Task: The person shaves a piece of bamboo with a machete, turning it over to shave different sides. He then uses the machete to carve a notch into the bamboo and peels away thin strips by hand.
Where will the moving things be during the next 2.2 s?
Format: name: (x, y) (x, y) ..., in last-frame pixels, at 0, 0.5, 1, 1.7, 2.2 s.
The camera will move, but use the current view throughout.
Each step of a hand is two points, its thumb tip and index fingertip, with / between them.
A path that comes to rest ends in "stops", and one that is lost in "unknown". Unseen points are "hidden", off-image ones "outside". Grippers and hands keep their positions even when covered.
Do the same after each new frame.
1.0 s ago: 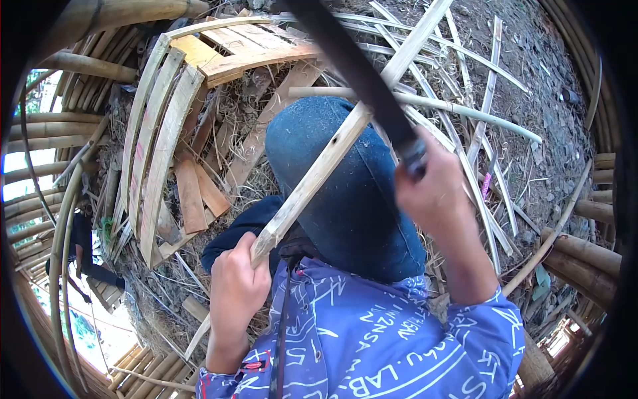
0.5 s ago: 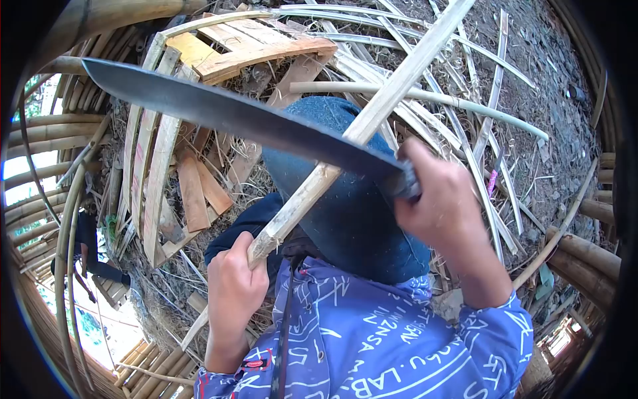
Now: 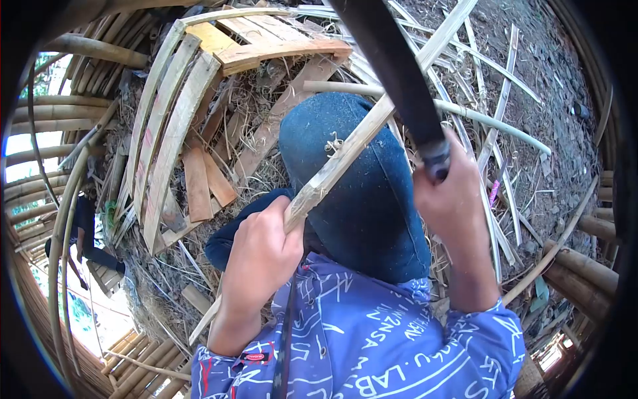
machete: (403, 82) (377, 71) (526, 71) (463, 74) (471, 69)
long split bamboo strip: (349, 152) (344, 166) (362, 190) (185, 109) (257, 99)
left hand: (293, 214)/(286, 215) (302, 209)/(281, 217) (253, 260)/(227, 263) (179, 246)/(170, 242) (224, 254)/(203, 234)
right hand: (423, 172)/(424, 143) (423, 179)/(423, 159) (458, 172)/(473, 156) (429, 166)/(441, 148) (442, 150)/(446, 149)

